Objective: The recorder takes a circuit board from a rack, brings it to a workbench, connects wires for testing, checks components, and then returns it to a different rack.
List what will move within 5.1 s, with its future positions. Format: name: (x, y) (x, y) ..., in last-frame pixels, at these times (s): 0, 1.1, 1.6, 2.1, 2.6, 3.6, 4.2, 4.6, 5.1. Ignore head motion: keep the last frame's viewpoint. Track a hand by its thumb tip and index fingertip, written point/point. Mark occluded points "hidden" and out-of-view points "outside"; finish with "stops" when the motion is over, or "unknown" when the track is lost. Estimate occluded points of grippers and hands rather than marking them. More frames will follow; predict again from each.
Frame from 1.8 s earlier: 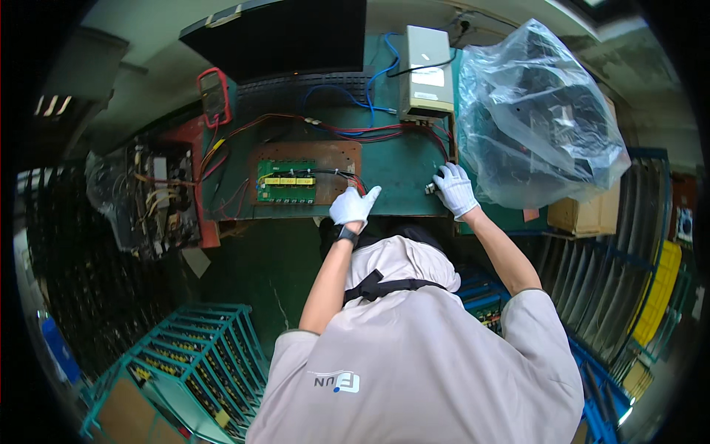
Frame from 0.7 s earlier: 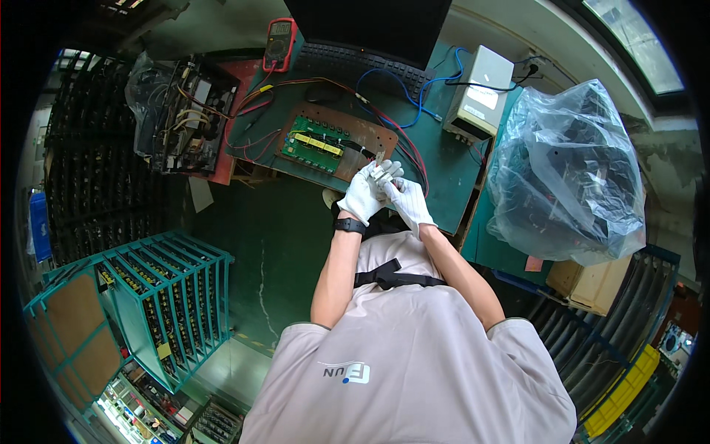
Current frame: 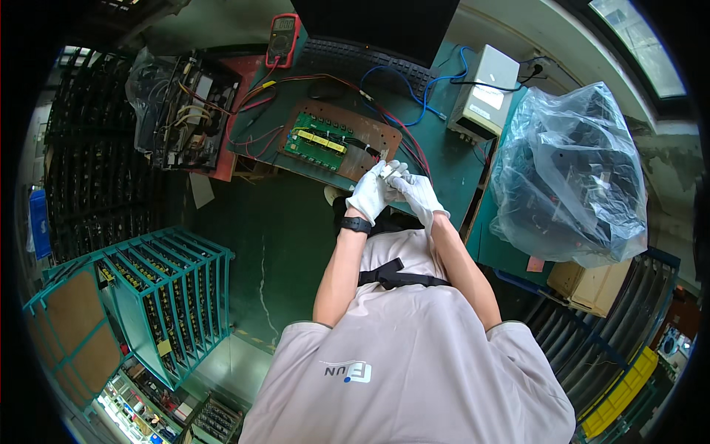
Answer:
red and black test cable with white connector: (394, 176) (399, 179) (402, 174) (387, 193) stops
left hand: (379, 162)/(396, 160) (383, 164)/(395, 165) (388, 165)/(398, 166) (283, 151)/(302, 165) (160, 150)/(158, 145) stops
right hand: (392, 178)/(391, 187) (391, 183)/(388, 188) (393, 179)/(389, 182) (436, 177)/(435, 175) (430, 252)/(428, 250) (346, 258)/(340, 259) (364, 216)/(364, 216) (369, 173)/(373, 163) (374, 174)/(375, 167)

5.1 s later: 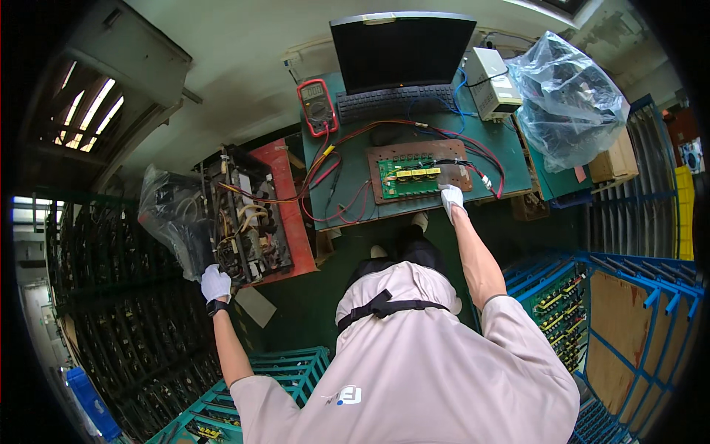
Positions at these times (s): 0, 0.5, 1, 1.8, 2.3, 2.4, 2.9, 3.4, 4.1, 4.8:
red and black test cable with white connector: (487, 183) (487, 183) (487, 183) (487, 183) (487, 183) (487, 183) (487, 182) (493, 171) (498, 162) (512, 153)
left hand: (219, 273)/(216, 267) (220, 275)/(217, 268) (221, 274)/(218, 268) (220, 273)/(218, 268) (223, 276)/(219, 270) (223, 277)/(219, 271) (388, 223)/(390, 219) (469, 173)/(473, 180) (468, 166)/(476, 166) (481, 188)/(478, 196)
right hand: (443, 190)/(438, 185) (445, 192)/(441, 183) (446, 193)/(441, 183) (448, 193)/(444, 183) (469, 237)/(465, 229) (476, 238)/(471, 231) (484, 182)/(480, 188) (478, 174)/(473, 184) (482, 169)/(473, 176) (480, 142)/(481, 132)

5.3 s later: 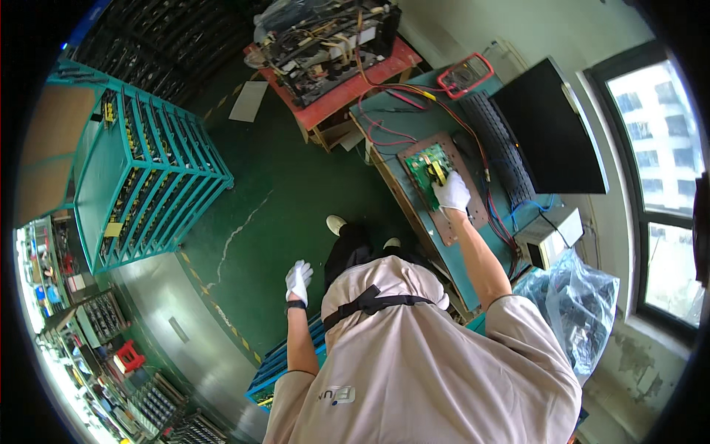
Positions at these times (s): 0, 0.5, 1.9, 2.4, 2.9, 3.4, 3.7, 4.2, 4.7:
green circuit board with yellow transformers: (433, 173) (425, 156) (97, 176) (103, 159) (101, 155) (116, 149) (117, 144) (121, 136) (122, 135)
left hand: (298, 261)/(304, 260) (275, 281)/(284, 280) (100, 190)/(108, 171) (97, 147)/(114, 147) (91, 145)/(111, 136) (106, 121)/(111, 112) (107, 113)/(112, 109) stops
right hand: (432, 183)/(448, 179) (435, 168)/(447, 154) (100, 181)/(98, 158) (112, 165)/(109, 148) (110, 164)/(106, 147) (124, 157)/(119, 140) (124, 153)/(119, 136) (126, 143)/(119, 127) (125, 143)/(119, 127)

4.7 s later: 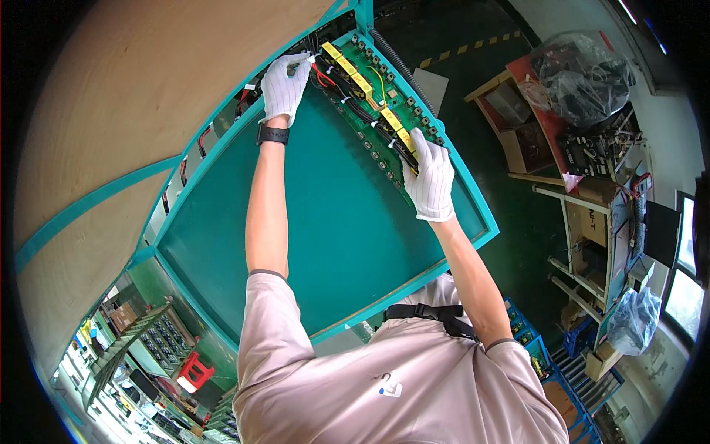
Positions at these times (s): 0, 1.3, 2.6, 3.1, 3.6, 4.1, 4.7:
left hand: (308, 61)/(305, 58) (314, 77)/(308, 60) (401, 176)/(404, 162) (409, 194)/(415, 174) (398, 193)/(398, 170) (431, 238)/(433, 221) (555, 308)/(547, 312)
right hand: (407, 162)/(415, 129) (403, 162)/(414, 128) (429, 180)/(435, 171) (423, 182)/(422, 178) (424, 190)/(422, 182) (462, 218)/(477, 195) (518, 334)/(535, 332)

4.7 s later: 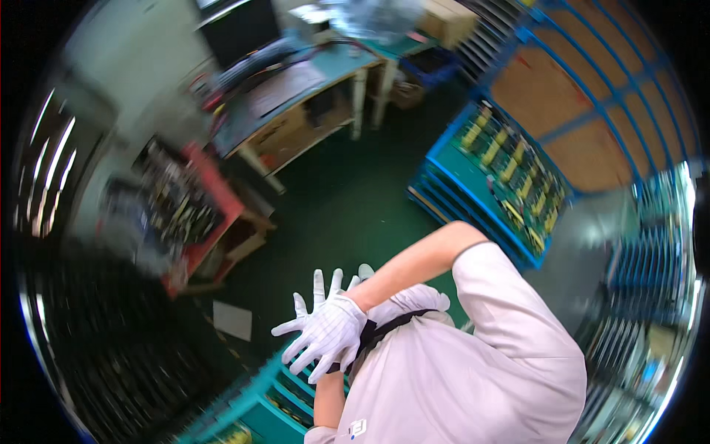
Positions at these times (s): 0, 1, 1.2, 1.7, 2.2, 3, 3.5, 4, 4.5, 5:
green circuit board with yellow transformers: hidden (510, 214) (510, 214) (500, 225) (495, 206) (424, 76) (342, 52) (301, 42) (285, 57) (283, 70)
left hand: (310, 297)/(334, 277) (384, 108)/(397, 137) (360, 112)/(373, 139) (367, 136)/(363, 162) (367, 157)/(364, 179) (400, 69)/(399, 57) (324, 56)/(327, 46) (293, 58)/(295, 48) (293, 67)/(289, 61) (290, 80)/(292, 77)
right hand: (333, 372)/(311, 380) (482, 171)/(478, 181) (504, 208)/(497, 224) (493, 218)/(489, 226) (494, 205)/(489, 209) (436, 89)/(434, 74) (356, 62)/(348, 51) (316, 47)/(309, 41) (301, 60)/(296, 55) (296, 70)/(290, 66)

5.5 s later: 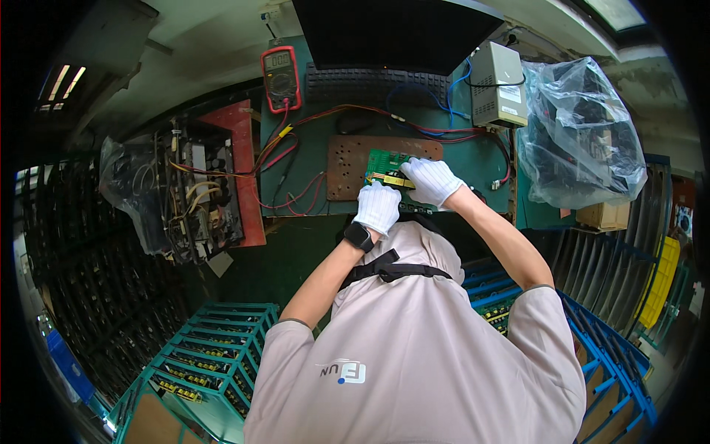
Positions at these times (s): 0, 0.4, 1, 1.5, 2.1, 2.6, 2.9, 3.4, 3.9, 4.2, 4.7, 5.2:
green circuit board with yellow transformers: (397, 179) (396, 182) (394, 191) (396, 194) (394, 186) (390, 179) (370, 173) stops
left hand: (390, 201)/(389, 201) (384, 201)/(386, 200) (380, 209)/(379, 207) (385, 213)/(386, 210) (399, 203)/(391, 203) (323, 186)/(320, 164) (331, 187)/(333, 156) (332, 188)/(334, 157) (333, 187)/(334, 156) (334, 188)/(337, 154) (335, 176)/(338, 150) (331, 179)/(340, 151)
right hand: (411, 187)/(410, 173) (409, 190)/(407, 173) (407, 199)/(404, 182) (408, 200)/(405, 185) (408, 192)/(404, 176) (404, 182)/(401, 169) (384, 176)/(379, 163) (382, 181)/(376, 165) (383, 181)/(374, 164) (375, 198)/(377, 189) (374, 202)/(378, 189) (394, 181)/(397, 156)

